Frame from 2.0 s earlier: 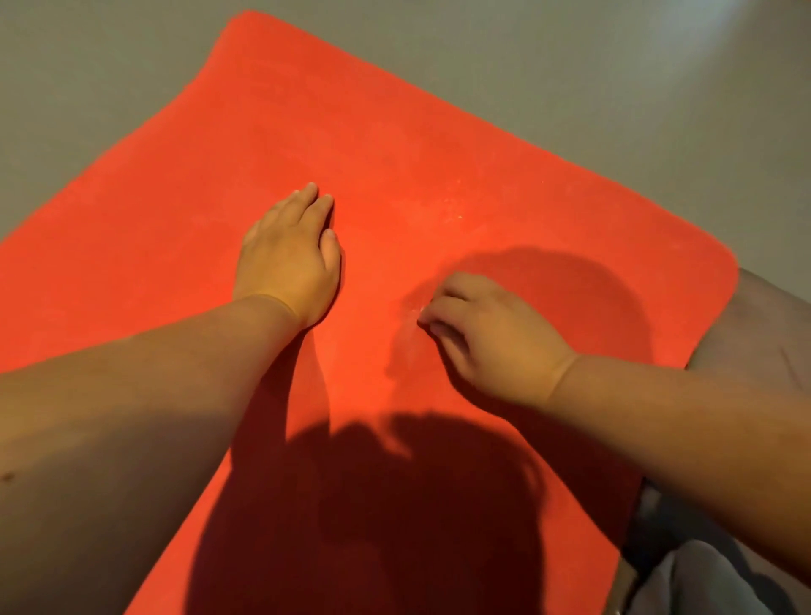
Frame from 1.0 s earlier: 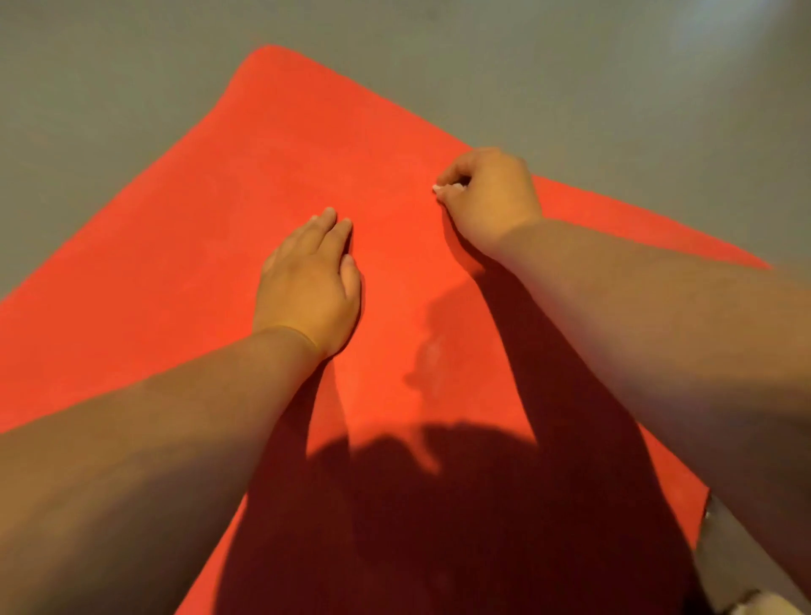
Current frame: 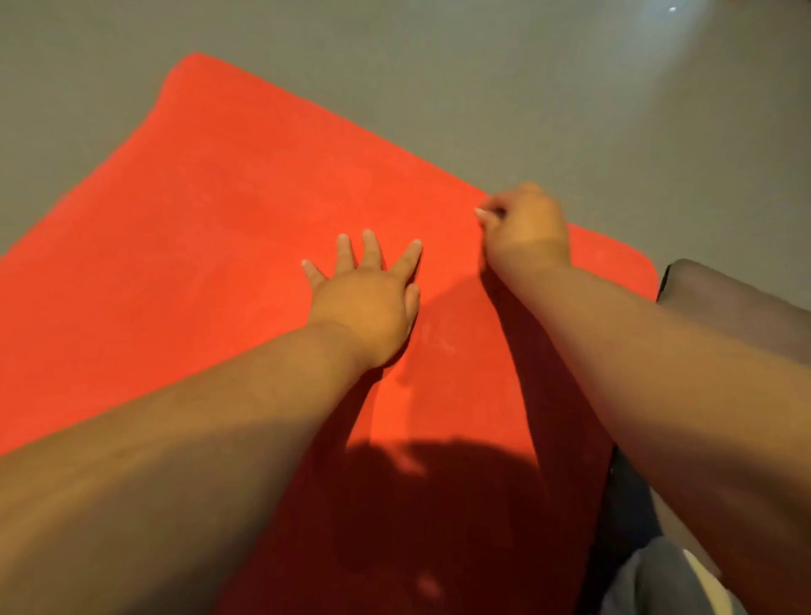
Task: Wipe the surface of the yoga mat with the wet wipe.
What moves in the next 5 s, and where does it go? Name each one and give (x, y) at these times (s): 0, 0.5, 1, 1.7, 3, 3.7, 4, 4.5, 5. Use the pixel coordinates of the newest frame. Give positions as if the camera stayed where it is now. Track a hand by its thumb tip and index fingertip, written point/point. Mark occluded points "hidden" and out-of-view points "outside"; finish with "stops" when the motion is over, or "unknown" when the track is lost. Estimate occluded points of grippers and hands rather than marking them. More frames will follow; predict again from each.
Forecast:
crumpled white wet wipe: (485, 213) (640, 292) (565, 385) (619, 309) (419, 426) (453, 288) (394, 286) (388, 269) (359, 304)
left hand: (412, 282)/(414, 233) (438, 312)/(444, 262) (441, 321)/(445, 271) (393, 394)/(375, 338) (370, 387)/(361, 334) (319, 388)/(312, 328) (230, 376)/(203, 327) (178, 406)/(169, 355) (148, 476)/(136, 412)
right hand: (482, 208)/(485, 208) (646, 291)/(638, 293) (575, 404)/(560, 399) (627, 308)/(607, 304) (434, 433)/(431, 424) (466, 291)/(456, 287) (394, 284)/(391, 282) (387, 269)/(385, 267) (352, 302)/(350, 302)

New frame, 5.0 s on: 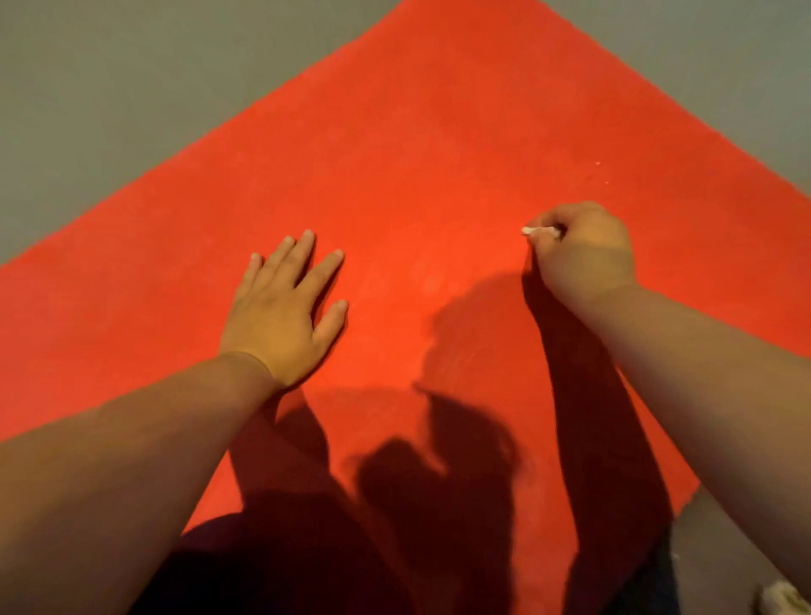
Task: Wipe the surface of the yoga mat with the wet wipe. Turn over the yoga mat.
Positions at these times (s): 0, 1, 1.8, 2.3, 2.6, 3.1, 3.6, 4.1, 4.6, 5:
crumpled white wet wipe: (539, 232) (226, 230) (217, 227) outside hidden hidden hidden hidden hidden hidden
left hand: (342, 304)/(333, 256) (157, 258)/(139, 226) (148, 240)/(144, 216) outside unknown
right hand: (535, 228)/(528, 228) (231, 226)/(224, 222) (213, 228)/(198, 219) outside unknown

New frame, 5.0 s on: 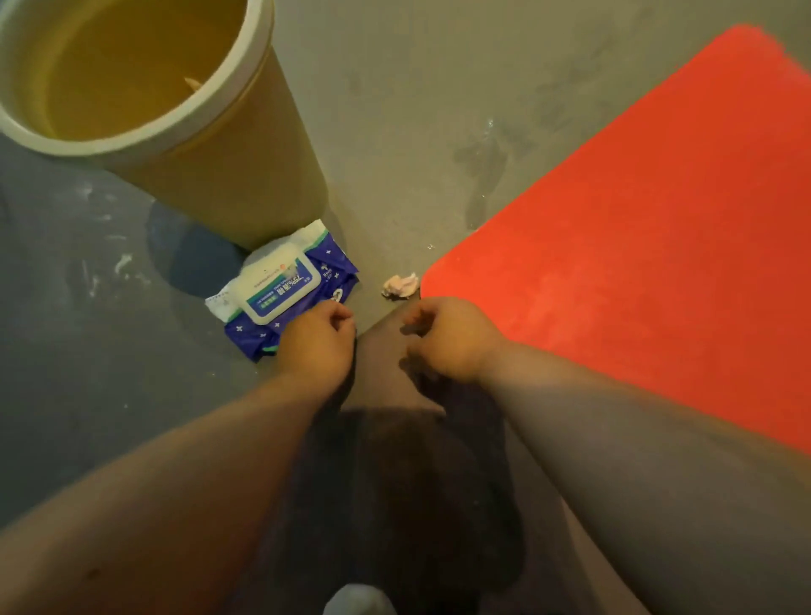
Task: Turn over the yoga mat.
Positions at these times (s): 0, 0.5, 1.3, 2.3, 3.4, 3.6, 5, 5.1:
red yoga mat: (691, 254) (691, 254) (689, 293) outside outside hidden outside outside
left hand: (348, 314)/(349, 308) (355, 341)/(346, 323) (355, 339)/(356, 325) (626, 421)/(746, 372) unknown
right hand: (410, 350)/(403, 336) (407, 338)/(389, 312) (438, 294)/(430, 282) outside/(778, 410) unknown

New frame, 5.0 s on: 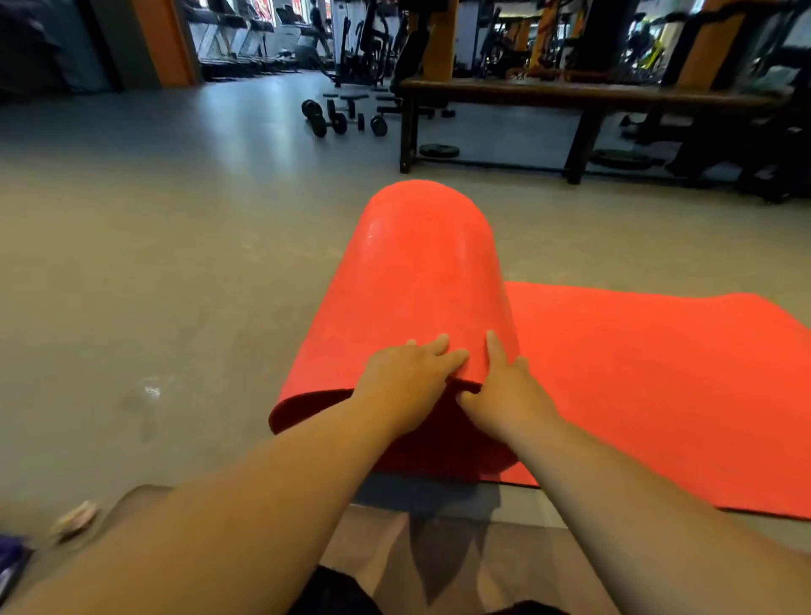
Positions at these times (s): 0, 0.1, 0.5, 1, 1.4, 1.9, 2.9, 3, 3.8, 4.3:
red yoga mat: (520, 349) (541, 346) (502, 356) (577, 349) (630, 340) (526, 303) (411, 281) (413, 269) (306, 288) (249, 246)
left hand: (441, 368)/(467, 336) (430, 378)/(445, 327) (347, 407)/(364, 359) (472, 420)/(447, 352) (504, 418)/(498, 348) (402, 223)/(409, 200) (403, 342)/(425, 282) (451, 344)/(489, 298) (257, 334)/(268, 283) (211, 259)/(224, 245)
right hand: (463, 395)/(498, 334) (500, 375)/(507, 325) (509, 362)/(500, 289) (665, 385)/(667, 343) (712, 345)/(718, 320) (537, 269)/(530, 245) (572, 369)/(553, 319) (563, 380)/(553, 326) (425, 352)/(428, 308) (369, 244)/(384, 196)

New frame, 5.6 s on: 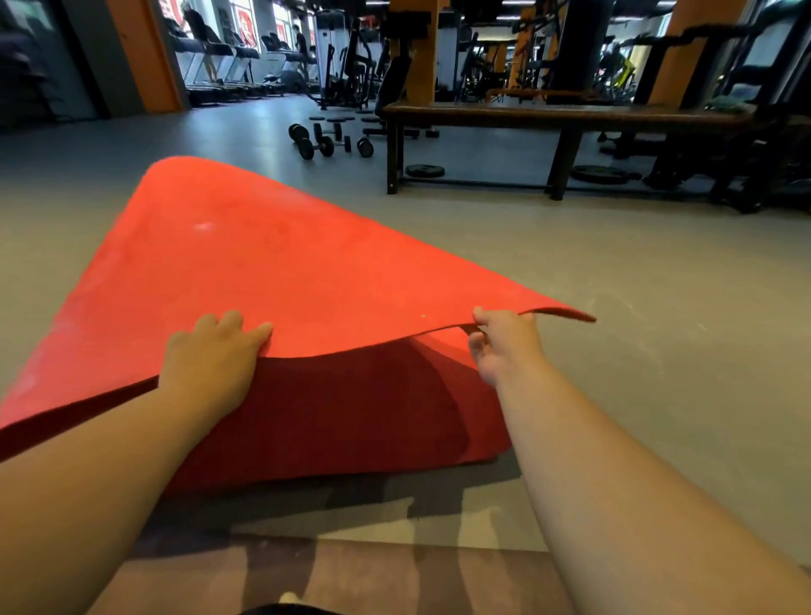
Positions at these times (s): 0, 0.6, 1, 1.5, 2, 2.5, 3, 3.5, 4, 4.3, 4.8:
red yoga mat: (260, 298) (336, 350) (486, 342) (563, 348) (436, 369) (456, 366) (569, 348) (450, 363) (388, 316) (466, 250) (504, 236)
left hand: (239, 349)/(268, 323) (382, 426)/(398, 412) (569, 411)/(594, 402) (668, 470)/(697, 425) (403, 449)/(444, 409) (470, 420)/(492, 405) (596, 400)/(598, 403) (380, 425)/(403, 367) (290, 407)/(266, 390) (349, 316)/(350, 275) (432, 222)/(433, 210)
right hand: (471, 319)/(492, 303) (575, 407)/(576, 398) (740, 404)/(735, 400) (775, 434)/(777, 441) (509, 456)/(497, 462) (566, 447)/(567, 448) (645, 423)/(634, 425) (454, 392)/(440, 404) (333, 340)/(334, 329) (458, 271)/(455, 262) (537, 301)/(527, 301)

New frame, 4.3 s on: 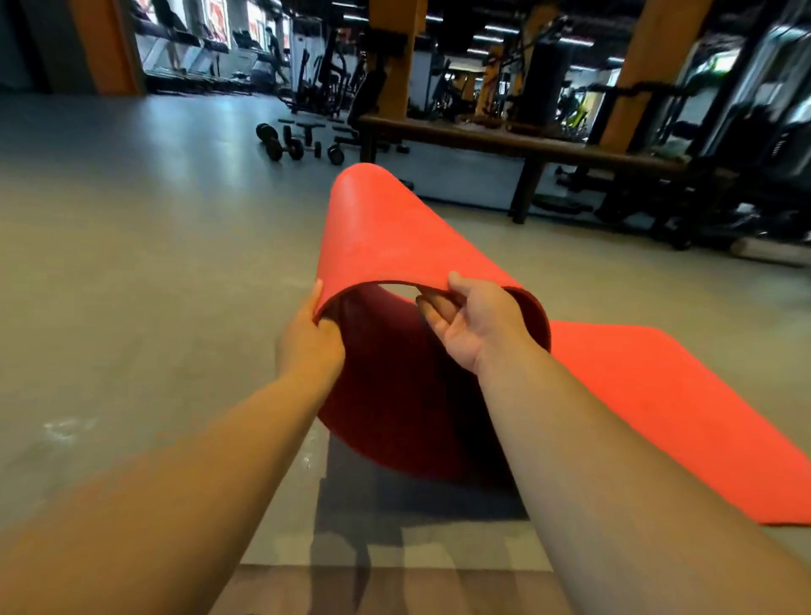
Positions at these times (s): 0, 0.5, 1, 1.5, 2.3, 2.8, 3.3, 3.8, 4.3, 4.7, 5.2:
red yoga mat: (450, 260) (490, 249) (450, 356) (441, 392) (519, 382) (688, 394) (642, 428) (604, 431) (467, 423) (467, 423) (396, 426)
left hand: (325, 321)/(327, 277) (421, 228)/(421, 217) (321, 374)/(339, 315) (382, 445)/(391, 422) (493, 430)/(507, 417) (707, 459)/(722, 446) (632, 550)/(644, 512) (515, 540)/(527, 489) (265, 532)/(308, 477) (260, 513)/(273, 470) (239, 512)/(263, 491)
right hand: (442, 280)/(439, 271) (518, 315)/(510, 314) (476, 390)/(452, 418) (488, 462)/(481, 485) (604, 445)/(616, 427) outside (712, 542)/(699, 532) (580, 492)/(574, 510) (347, 475)/(348, 473) (280, 524)/(294, 488) (296, 509)/(292, 504)

